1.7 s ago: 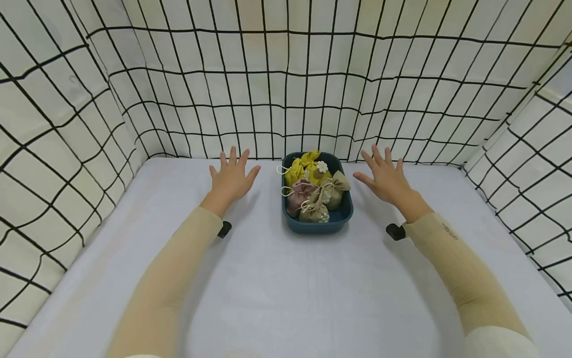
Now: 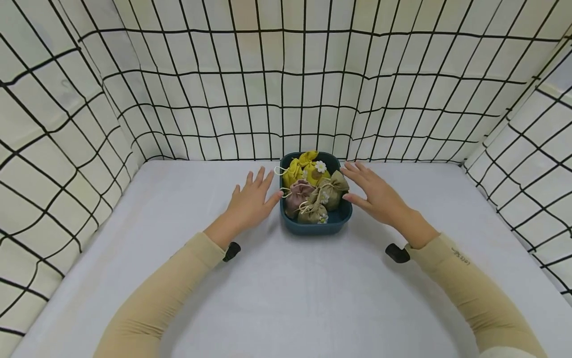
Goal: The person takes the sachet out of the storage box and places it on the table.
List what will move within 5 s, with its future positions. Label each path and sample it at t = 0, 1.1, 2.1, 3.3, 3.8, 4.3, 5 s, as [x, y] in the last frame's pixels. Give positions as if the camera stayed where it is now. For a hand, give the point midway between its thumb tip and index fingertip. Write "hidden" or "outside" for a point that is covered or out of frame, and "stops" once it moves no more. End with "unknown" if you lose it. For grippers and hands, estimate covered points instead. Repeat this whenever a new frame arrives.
right hand: [330, 183] [313, 192] [309, 200] [307, 213] [308, 213] [309, 215] [305, 210]

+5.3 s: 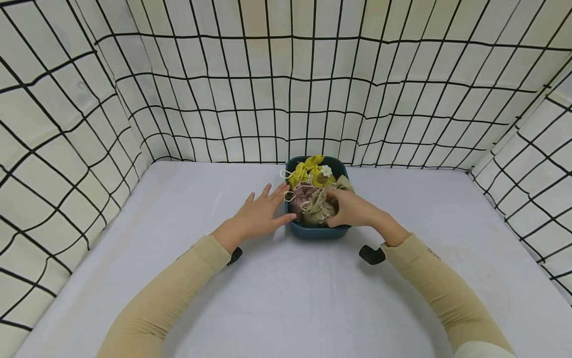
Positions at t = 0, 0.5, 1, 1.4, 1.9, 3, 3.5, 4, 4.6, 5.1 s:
beige sachet with white flower: [317, 210] [321, 206] [326, 197] [330, 193] [337, 187] [354, 175] [361, 174] [373, 172] [383, 169] [389, 168]
right hand: [313, 213] [317, 205] [322, 197] [324, 193] [331, 185] [351, 173] [357, 172] [369, 170] [379, 167] [385, 165]

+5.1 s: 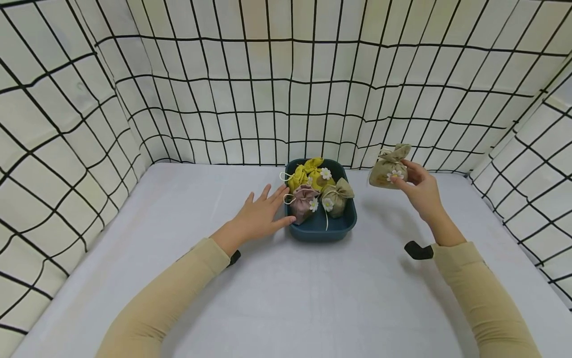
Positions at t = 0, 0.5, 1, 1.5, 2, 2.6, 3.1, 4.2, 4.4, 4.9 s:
beige sachet with white flower: [388, 170] [391, 170] [394, 171] [400, 171] [400, 173] [399, 176] [396, 178] [396, 181] stops
right hand: [384, 167] [386, 167] [389, 168] [394, 169] [394, 171] [393, 174] [389, 175] [389, 177] [390, 179] [390, 184]

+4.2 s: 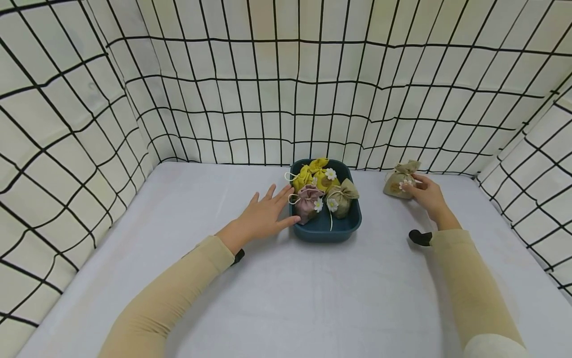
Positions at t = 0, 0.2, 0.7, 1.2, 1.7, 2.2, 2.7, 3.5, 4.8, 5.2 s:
right hand: [394, 178] [395, 180] [396, 185] [401, 187] [411, 182] [413, 179] [407, 174] [375, 176] [322, 193] [316, 193]

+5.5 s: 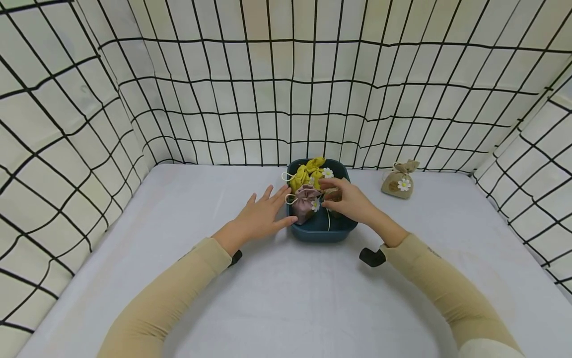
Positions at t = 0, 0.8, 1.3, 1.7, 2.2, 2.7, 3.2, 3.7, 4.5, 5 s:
pink sachet with white flower: [305, 203] [305, 203] [305, 203] [305, 203] [303, 203] [302, 203] [301, 204] [301, 205] [308, 196] [315, 192]
right hand: [309, 193] [302, 196] [301, 200] [299, 201] [298, 201] [295, 204] [294, 206] [294, 207] [303, 194] [309, 189]

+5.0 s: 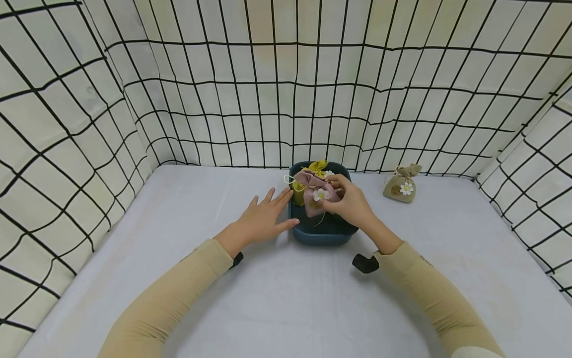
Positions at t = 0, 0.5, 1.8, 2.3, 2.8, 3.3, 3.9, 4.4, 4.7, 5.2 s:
pink sachet with white flower: [317, 194] [325, 189] [351, 180] [359, 179] [376, 177] [388, 178] [408, 176] [420, 174] [424, 175] [427, 178]
right hand: [312, 192] [319, 187] [347, 177] [357, 177] [374, 178] [384, 179] [405, 174] [418, 174] [422, 175] [424, 178]

